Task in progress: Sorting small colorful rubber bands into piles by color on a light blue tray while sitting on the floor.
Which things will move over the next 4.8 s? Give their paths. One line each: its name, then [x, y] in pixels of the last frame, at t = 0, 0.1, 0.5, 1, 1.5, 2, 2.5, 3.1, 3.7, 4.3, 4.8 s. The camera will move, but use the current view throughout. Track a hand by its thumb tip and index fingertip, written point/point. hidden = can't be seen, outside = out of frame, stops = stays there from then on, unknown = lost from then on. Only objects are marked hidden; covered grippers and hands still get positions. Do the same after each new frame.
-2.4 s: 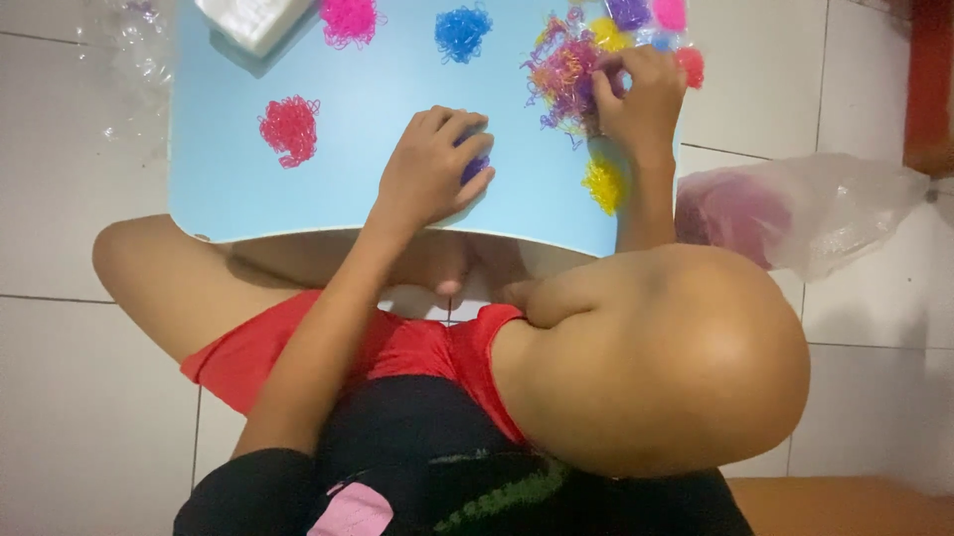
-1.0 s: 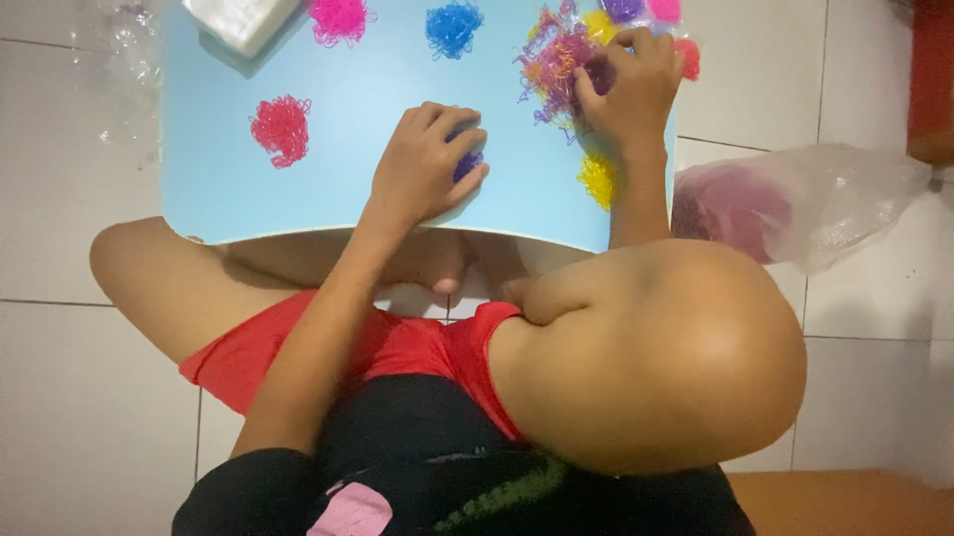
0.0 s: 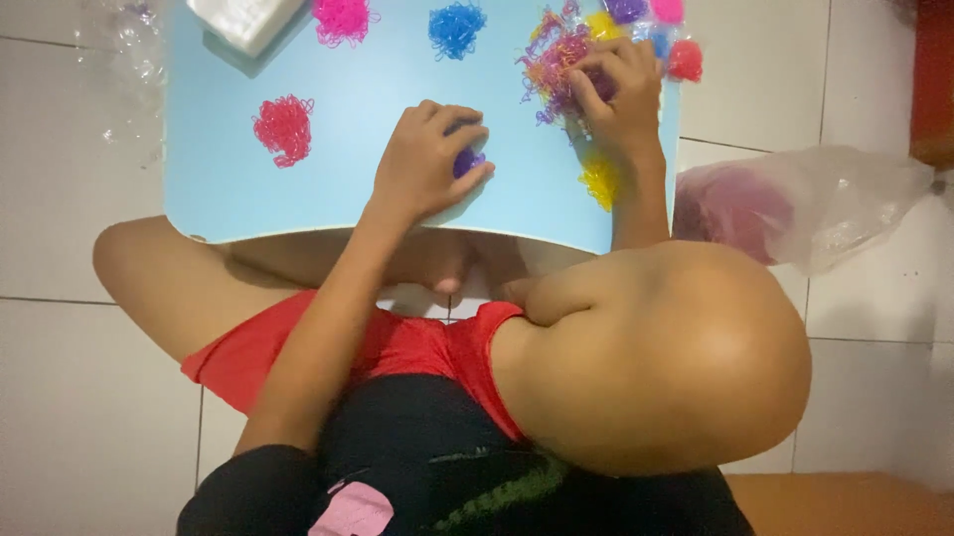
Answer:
small red rubber band: hidden hidden [553, 80] [553, 84] [483, 84] hidden hidden hidden hidden hidden hidden
left hand: [484, 162]/[481, 140] [490, 148]/[480, 123] [543, 91]/[541, 84] [548, 95]/[549, 83] [478, 86]/[474, 89] [297, 130]/[296, 125] [270, 133]/[268, 126] [418, 145]/[420, 114] [443, 118]/[443, 80] [443, 121]/[444, 91] [445, 122]/[446, 96]
right hand: [569, 76]/[574, 75] [565, 77]/[571, 79] [554, 83]/[558, 82] [554, 85]/[556, 84] [565, 77]/[570, 75] [570, 76]/[574, 73] [577, 73]/[581, 68] [568, 62]/[575, 50] [563, 70]/[565, 63] [578, 65]/[583, 63] [555, 54]/[555, 48]

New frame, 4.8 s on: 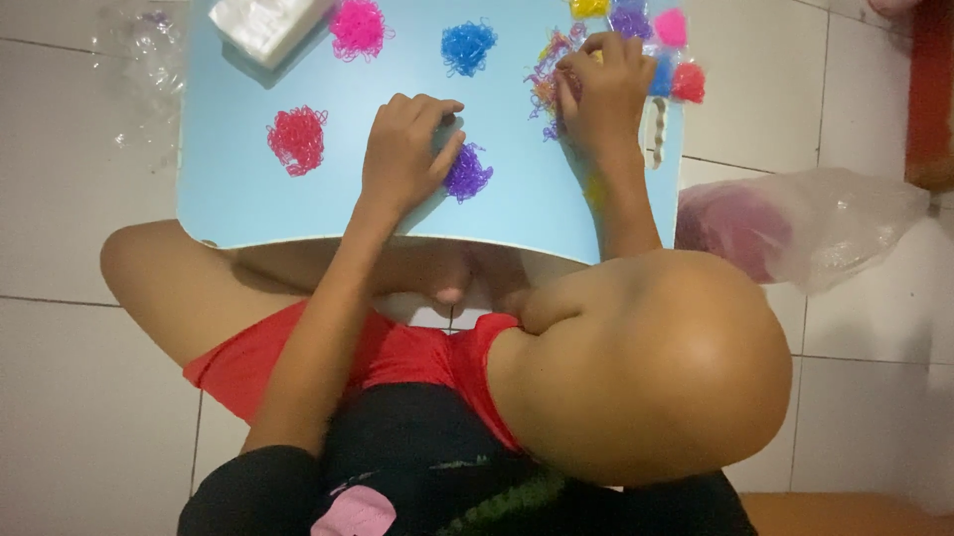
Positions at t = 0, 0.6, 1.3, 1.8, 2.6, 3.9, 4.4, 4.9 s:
left hand: [456, 135]/[457, 110] [454, 135]/[455, 108] [453, 135]/[454, 110] [454, 135]/[455, 111] [560, 88]/[555, 78] [433, 44]/[427, 42] [415, 68]/[414, 49] [466, 112]/[468, 106]
right hand: [563, 72]/[563, 66] [567, 76]/[567, 69] [574, 78]/[580, 75] [560, 90]/[566, 81] [573, 87]/[576, 81] [579, 90]/[581, 81] [582, 89]/[584, 80] [572, 105]/[568, 94]

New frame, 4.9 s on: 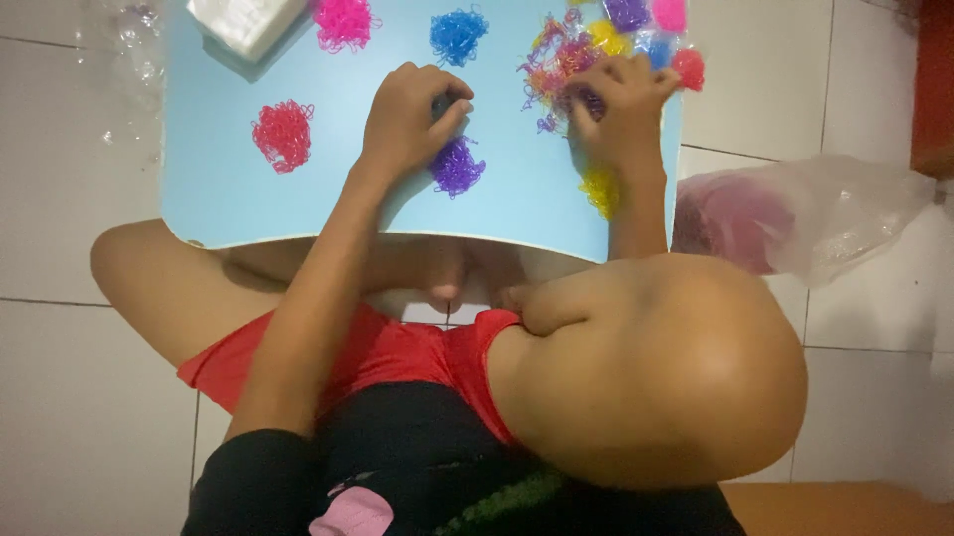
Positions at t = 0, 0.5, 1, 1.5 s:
right hand: [571, 98]/[567, 87] [590, 99]/[605, 76] [586, 101]/[591, 94] [590, 85]/[590, 85]

